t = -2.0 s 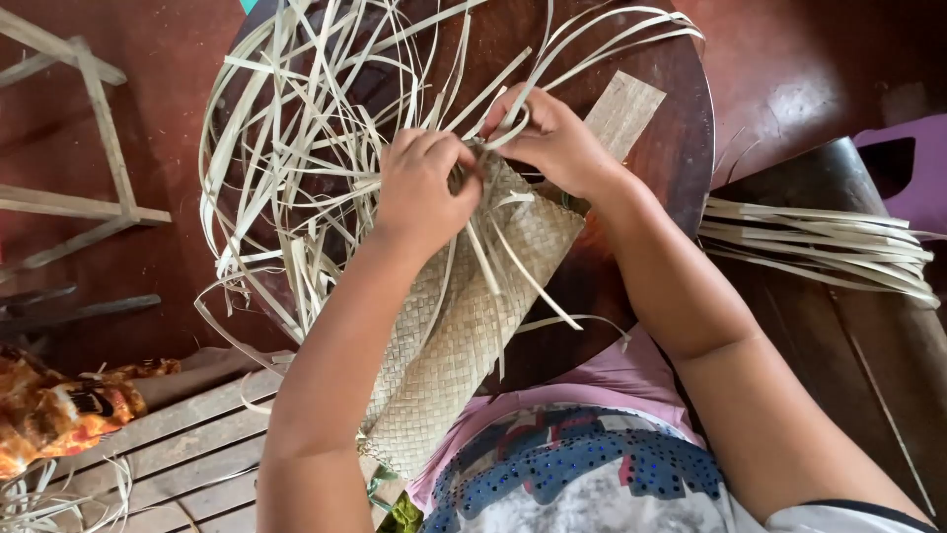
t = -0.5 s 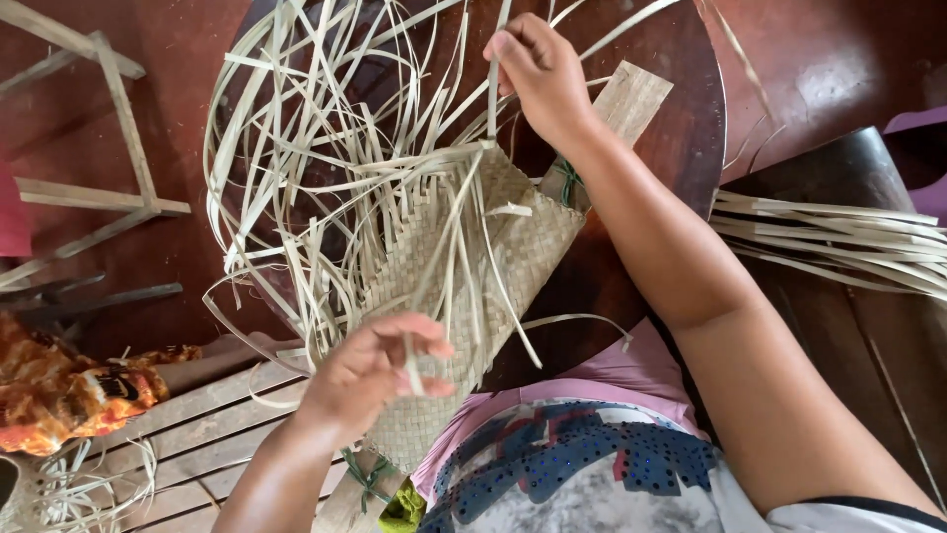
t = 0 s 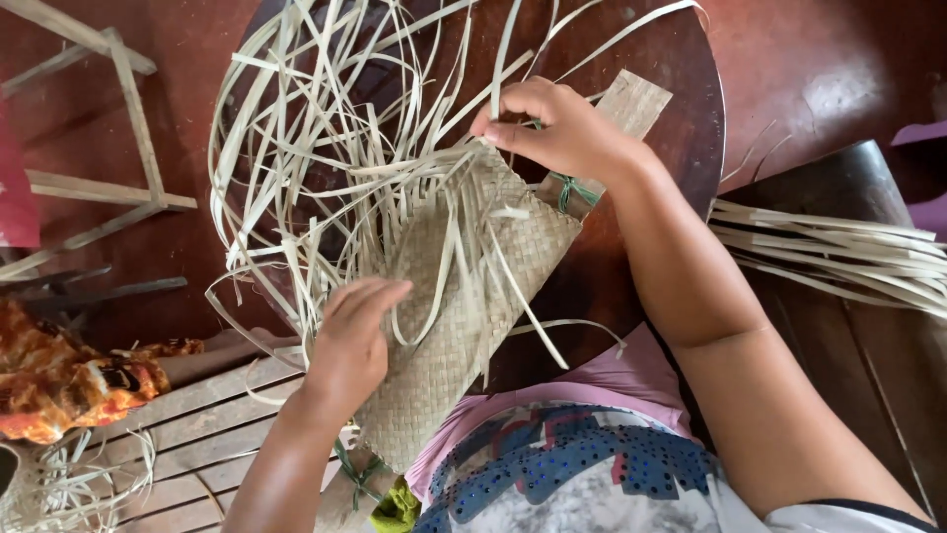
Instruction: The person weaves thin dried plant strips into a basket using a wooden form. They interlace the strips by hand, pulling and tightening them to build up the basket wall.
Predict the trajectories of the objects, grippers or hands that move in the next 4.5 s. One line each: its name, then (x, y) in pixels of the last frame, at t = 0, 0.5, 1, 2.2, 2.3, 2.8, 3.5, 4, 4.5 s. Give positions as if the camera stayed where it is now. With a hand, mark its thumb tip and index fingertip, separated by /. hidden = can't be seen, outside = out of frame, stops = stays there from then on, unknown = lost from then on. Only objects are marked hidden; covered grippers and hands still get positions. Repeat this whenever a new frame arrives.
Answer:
left hand: (377, 326)/(403, 287) (389, 356)/(398, 348) (382, 506)/(393, 504) (467, 193)/(469, 178) (467, 194)/(470, 180) (460, 194)/(461, 160) (474, 210)/(482, 142) (476, 215)/(481, 144) (478, 218)/(479, 155)
right hand: (487, 130)/(475, 136) (476, 112)/(471, 129) (473, 121)/(474, 137) (478, 114)/(495, 127) (480, 110)/(498, 126) (481, 137)/(497, 145) (481, 128)/(495, 138) (482, 123)/(492, 132) (478, 136)/(482, 127)

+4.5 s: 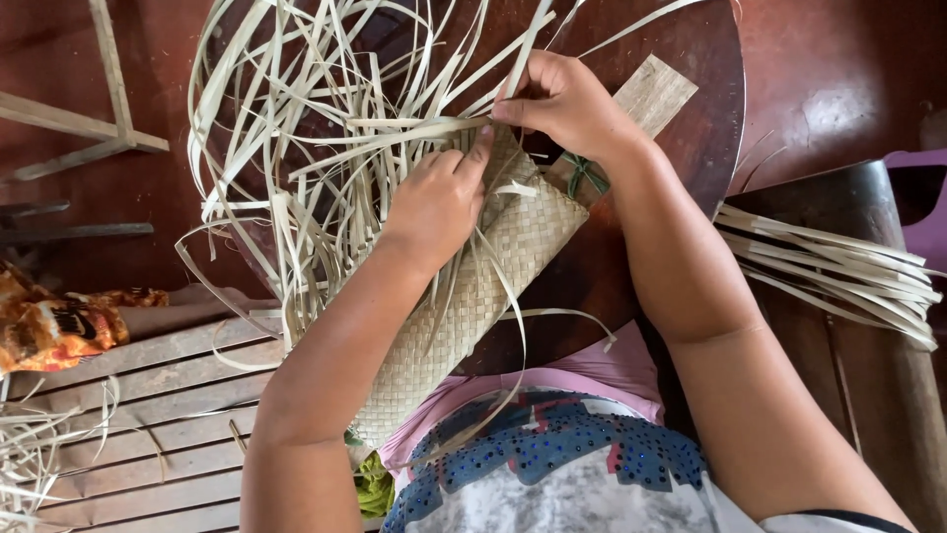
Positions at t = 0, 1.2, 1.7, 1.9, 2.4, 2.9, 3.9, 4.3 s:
partly woven basket on wooden form: (465, 278) (451, 263) (525, 174) (565, 174) (561, 189) (556, 202) (570, 175) (575, 143)
left hand: (480, 196)/(489, 130) (439, 405)/(426, 327) (518, 311)/(513, 249) (537, 337)/(534, 274) (403, 335)/(412, 311) (467, 424)/(452, 351) (451, 264)/(391, 193) (422, 264)/(384, 210)
right hand: (493, 109)/(499, 100) (561, 229)/(555, 251) (526, 386)/(514, 343) (515, 376)/(496, 319) (655, 226)/(656, 196) (554, 374)/(541, 357) (485, 348)/(479, 283) (516, 279)/(506, 258)

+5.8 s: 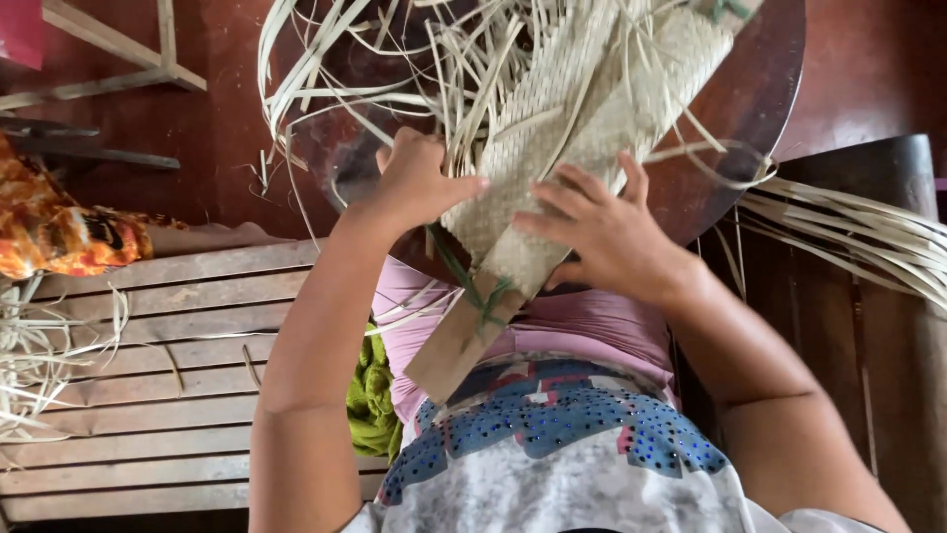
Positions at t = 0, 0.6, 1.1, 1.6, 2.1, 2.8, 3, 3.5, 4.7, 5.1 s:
partly woven basket on wooden form: (589, 121) (624, 189) (641, 186) (621, 175) (628, 163) (618, 175) stops
left hand: (486, 192)/(439, 193) (384, 111)/(391, 84) (497, 228)/(465, 198) (495, 216)/(477, 226) (481, 234)/(469, 218) (468, 219)/(474, 203) (447, 198)/(454, 191) (466, 238)/(445, 229) (473, 215)/(466, 199) (455, 228)/(428, 265)
right hand: (542, 295)/(512, 217) (534, 148)/(526, 145) (540, 152)/(538, 151) (537, 251)/(544, 252) (522, 197)/(512, 194) (510, 258)/(518, 246) (511, 265)/(517, 249) (500, 211)/(489, 197) (496, 261)/(487, 252) (487, 280)/(471, 267)

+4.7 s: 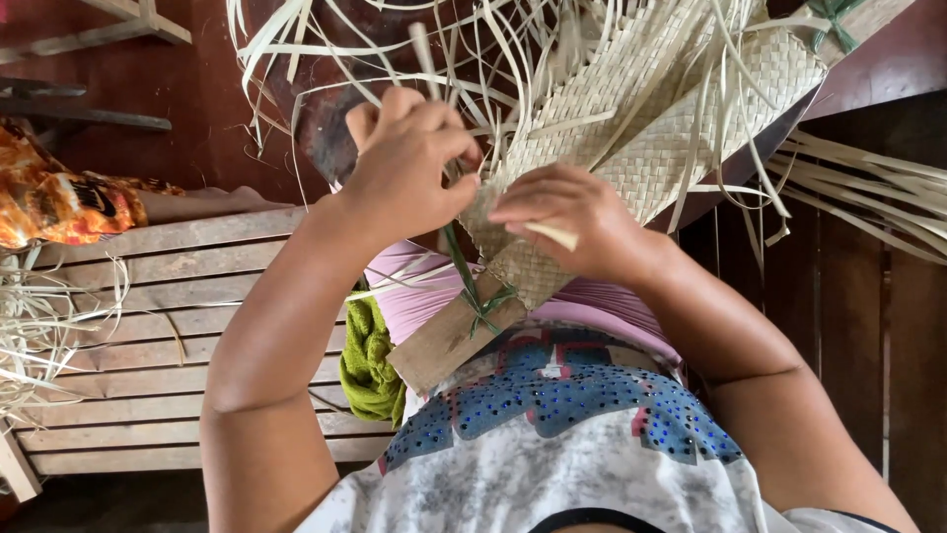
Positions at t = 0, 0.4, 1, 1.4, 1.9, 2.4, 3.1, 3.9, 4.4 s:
left hand: (479, 177)/(471, 158) (459, 193)/(430, 232) (477, 193)/(475, 187) (472, 189)/(479, 165) (479, 179)/(450, 171) (406, 154)/(414, 142) (453, 216)/(435, 203) (493, 183)/(477, 195) (481, 165)/(480, 181)
right hand: (505, 229)/(495, 220) (495, 250)/(477, 236) (506, 252)/(477, 246) (502, 260)/(473, 251) (485, 263)/(466, 243) (507, 254)/(468, 240) (504, 258)/(482, 249) (497, 263)/(482, 255) (510, 268)/(495, 272)

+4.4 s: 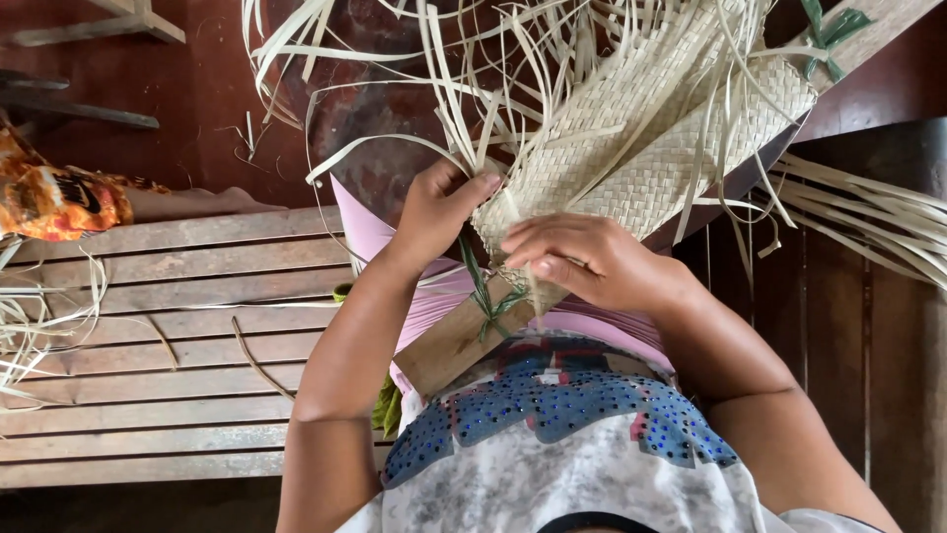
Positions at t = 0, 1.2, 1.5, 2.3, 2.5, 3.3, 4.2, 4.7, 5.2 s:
left hand: (501, 166)/(497, 182) (500, 195)/(488, 200) (496, 189)/(496, 190) (494, 185)/(462, 213) (493, 187)/(496, 191) (524, 202)/(506, 179) (498, 190)/(493, 201) (454, 189)/(461, 180) (496, 181)/(475, 176)
right hand: (530, 264)/(512, 270) (497, 161)/(537, 188) (508, 175)/(526, 189) (485, 184)/(484, 187) (509, 165)/(502, 176) (505, 181)/(504, 177) (504, 189)/(505, 188) (503, 179)/(504, 175) (509, 157)/(506, 153)

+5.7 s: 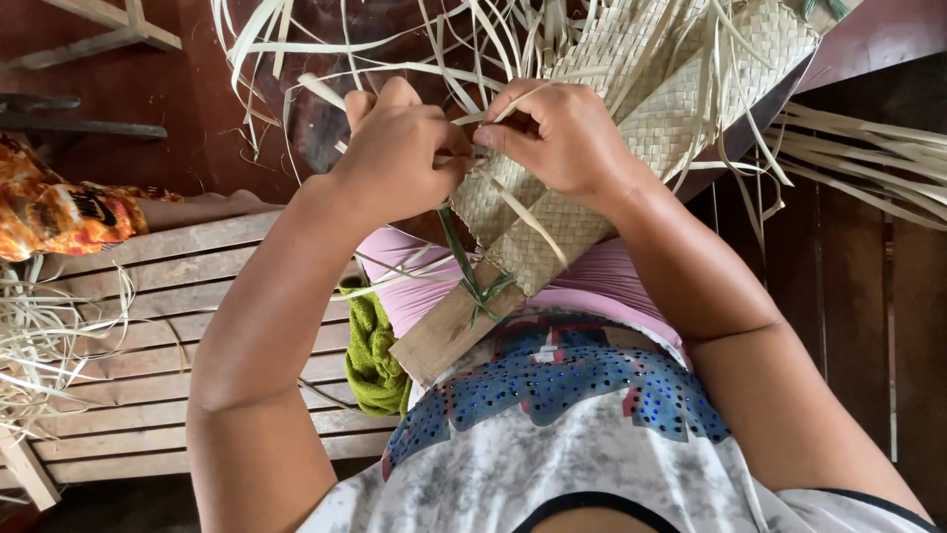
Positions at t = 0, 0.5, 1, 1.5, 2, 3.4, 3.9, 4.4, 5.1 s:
partly woven basket on wooden form: (648, 113) (644, 115) (633, 117) stops
right hand: (479, 133)/(488, 127) (495, 107)/(497, 82) (492, 166)/(485, 166) (488, 163)/(480, 152) (493, 147)/(488, 126) (480, 130)/(480, 129) (486, 182)/(479, 175) (490, 169)/(502, 172) (488, 149)/(487, 143)

